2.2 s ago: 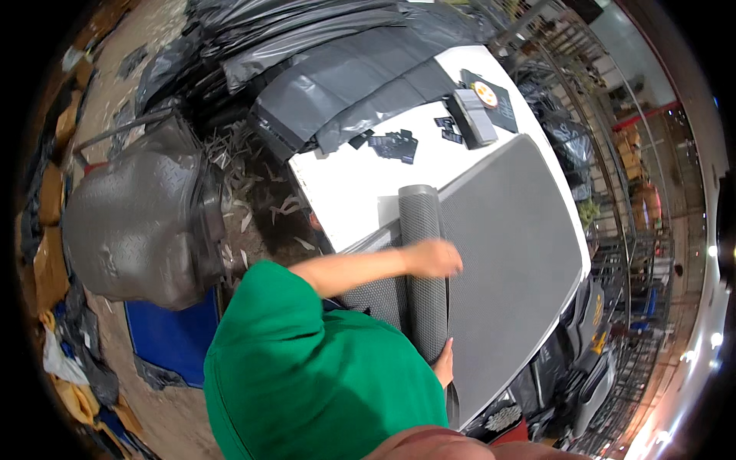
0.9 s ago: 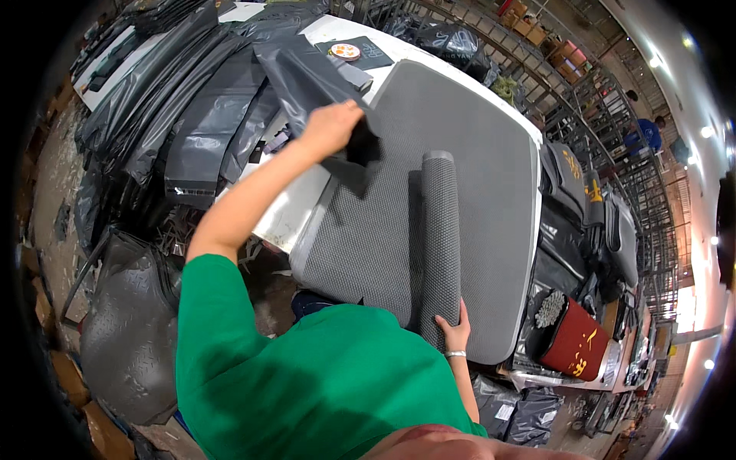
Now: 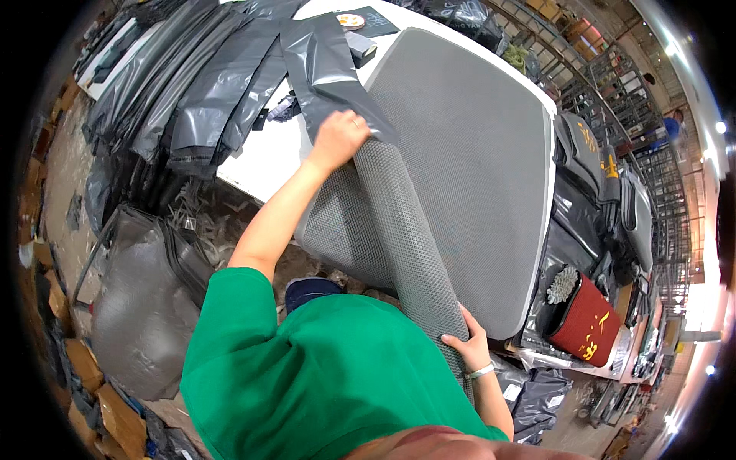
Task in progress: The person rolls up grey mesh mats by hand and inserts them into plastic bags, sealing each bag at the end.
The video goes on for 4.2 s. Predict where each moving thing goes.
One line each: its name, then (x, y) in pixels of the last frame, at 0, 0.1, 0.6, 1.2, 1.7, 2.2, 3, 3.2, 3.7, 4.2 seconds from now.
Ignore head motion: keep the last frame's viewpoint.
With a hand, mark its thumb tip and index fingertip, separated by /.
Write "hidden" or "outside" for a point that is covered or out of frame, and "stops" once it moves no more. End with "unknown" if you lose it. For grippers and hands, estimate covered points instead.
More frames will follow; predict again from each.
grey mesh mat: (414, 259) (412, 249) (399, 241) (389, 214) (402, 244) (436, 252) (410, 282) (434, 229) hidden hidden
grey plastic mailing bag: (322, 67) (315, 63) (305, 71) (320, 54) (334, 104) (488, 99) (467, 164) (483, 135) (446, 192) (441, 200)
left hand: (365, 134)/(362, 134) (347, 122)/(346, 121) (336, 138)/(339, 136) (325, 139)/(320, 135) (369, 251)/(363, 249) (414, 227)/(413, 223) (397, 229)/(396, 228) (411, 201)/(407, 199) (376, 257)/(384, 252) (337, 272)/(334, 271)
right hand: (442, 339)/(457, 304) (445, 338)/(458, 302) (442, 317)/(449, 281) (433, 281)/(434, 254) (406, 201)/(407, 192) (487, 191)/(487, 189) (435, 284)/(437, 289) (454, 248)/(453, 250) (415, 299)/(408, 298) (414, 305)/(413, 298)

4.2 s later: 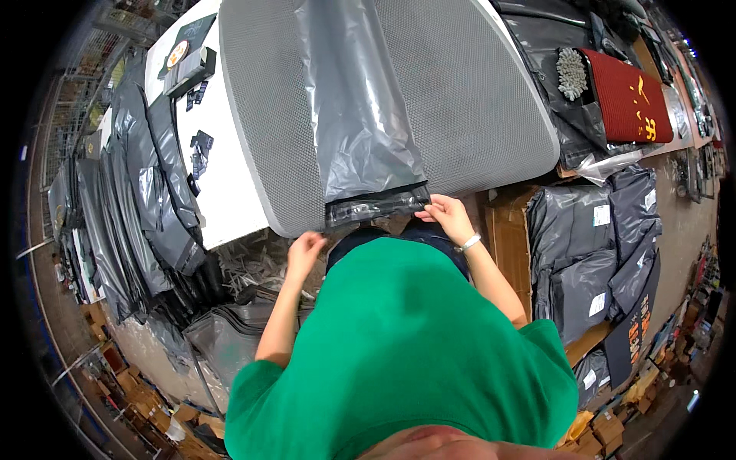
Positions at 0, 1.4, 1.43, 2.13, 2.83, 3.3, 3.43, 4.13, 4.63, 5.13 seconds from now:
grey plastic mailing bag: (359, 98) (354, 85) (354, 85) (351, 75) (296, 93) (117, 237) (64, 254) (84, 268) (84, 268) hidden
left hand: (338, 237)/(336, 236) (218, 283)/(211, 280) (212, 270)/(204, 264) (343, 184)/(334, 194) (298, 204)/(289, 193) (142, 361)/(142, 366) (97, 372)/(98, 377) (149, 232)/(136, 235) (190, 183)/(177, 177) (214, 181)/(203, 178)
right hand: (426, 206)/(422, 200) (470, 192)/(481, 162) (469, 192)/(479, 161) (424, 150)/(435, 161) (362, 108)/(352, 115) (104, 179)/(107, 192) (59, 226)/(63, 228) (344, 128)/(334, 110) (337, 136)/(327, 113) (337, 138)/(326, 116)

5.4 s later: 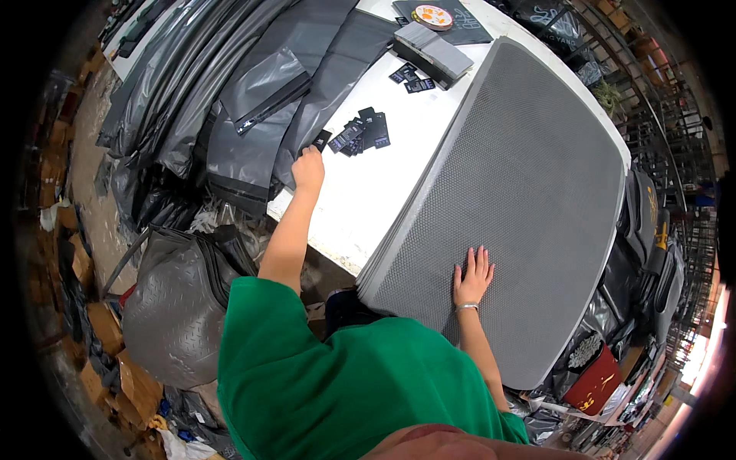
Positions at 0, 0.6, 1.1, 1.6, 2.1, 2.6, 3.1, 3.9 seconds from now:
grey mesh mat: (515, 207) (515, 207) (491, 223) (508, 235) (518, 180) (493, 240) (485, 241) (495, 190)
small black card: (321, 140) (517, 236) (517, 236) (517, 236) hidden hidden hidden hidden
left hand: (314, 155)/(313, 155) (379, 239)/(374, 237) (353, 309)/(336, 299) (450, 234)/(461, 230) (471, 251)/(490, 224) (395, 325)/(416, 317) (425, 305)/(434, 284) (529, 193)/(521, 188)
right hand: (458, 267)/(472, 250) (482, 316)/(477, 314) (458, 361)/(448, 364) (513, 372)/(516, 367) (536, 290)/(554, 270) (485, 364)/(493, 352) (506, 342)/(516, 337) (566, 237)/(580, 226)

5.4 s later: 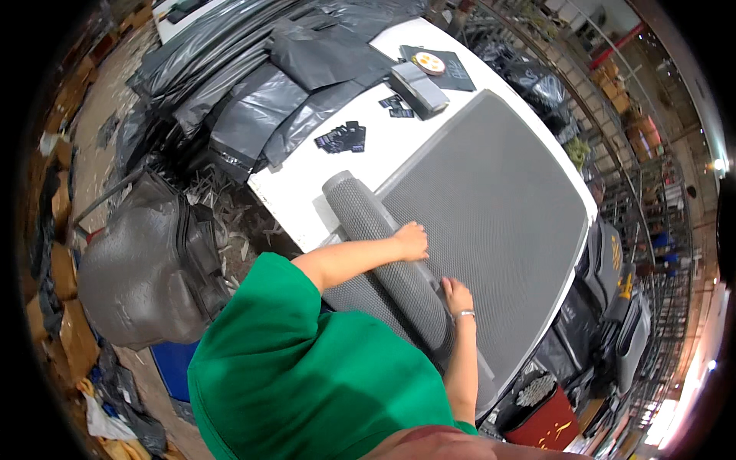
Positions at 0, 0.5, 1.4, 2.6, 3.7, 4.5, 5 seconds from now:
grey mesh mat: (397, 267) (393, 265) (369, 288) (376, 278) (384, 266) (427, 333) (440, 375)
grey plastic mailing bag: (299, 75) (299, 75) (319, 64) (304, 92) (306, 127) (326, 93) (408, 191)
left hand: (427, 258)/(418, 247) (433, 263)/(427, 260) (280, 40)/(252, 52) (225, 141)/(240, 131) (236, 164)/(240, 163) (312, 132)/(314, 130) (450, 249)/(462, 244)
right hand: (442, 281)/(446, 283) (443, 283)/(451, 289) (418, 359)/(432, 338) (401, 349)/(430, 316) (409, 337)/(433, 309) (387, 407)/(417, 397) (392, 437)/(413, 424)

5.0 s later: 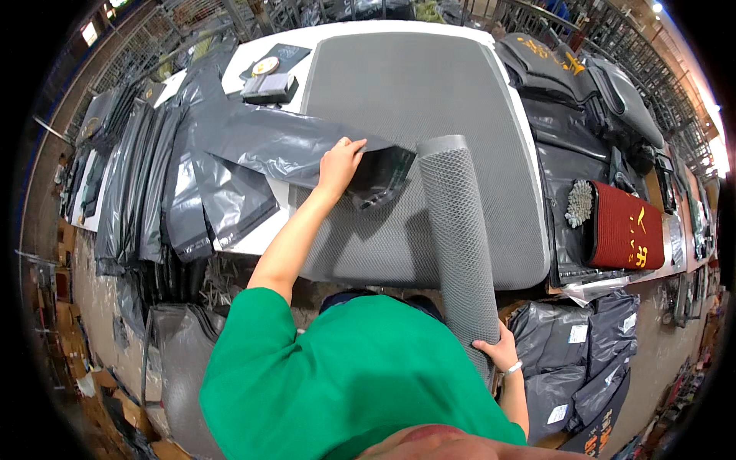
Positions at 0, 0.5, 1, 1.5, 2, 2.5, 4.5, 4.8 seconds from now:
grey mesh mat: (462, 253) (397, 268) (412, 276) (393, 267) (431, 191) (418, 224) hidden hidden
grey plastic mailing bag: (305, 149) (275, 159) (273, 181) (274, 181) (401, 47) (425, 100) (407, 153) (407, 163)
left hand: (358, 152)/(364, 140) (319, 187)/(323, 181) (348, 227)/(361, 213) (359, 274)/(360, 275) (388, 168)/(392, 175) (396, 191)/(388, 190) (356, 224)/(361, 221) (368, 203)/(372, 197)
right hand: (473, 343)/(484, 317) (460, 331)/(461, 293) (445, 295)/(438, 270) (410, 269)/(406, 258) (445, 130)/(447, 124) (457, 190)/(472, 184) (589, 407)/(587, 393) (624, 348)/(642, 334)

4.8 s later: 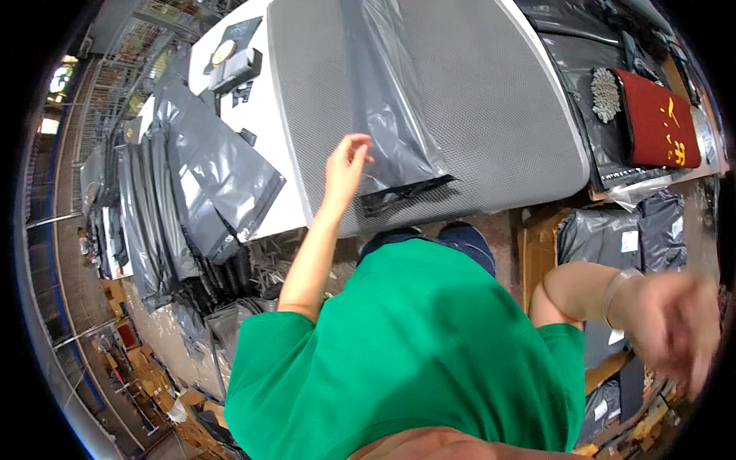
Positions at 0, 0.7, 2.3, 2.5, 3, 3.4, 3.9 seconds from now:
grey plastic mailing bag: (391, 92) (394, 107) (389, 118) (388, 118) (385, 85) (381, 90) (373, 66)
left hand: (363, 150)/(366, 141) (442, 154)/(445, 138) (298, 290)/(298, 288) (289, 331)/(284, 333) (369, 181)/(389, 158) (363, 190)/(364, 198) (406, 171)/(363, 155)
right hand: (685, 310)/(705, 291) (464, 195)/(462, 201) (467, 205)/(462, 207) (474, 196)/(469, 188) (460, 145)/(445, 140) (452, 159)/(460, 173) (409, 167)/(419, 153)

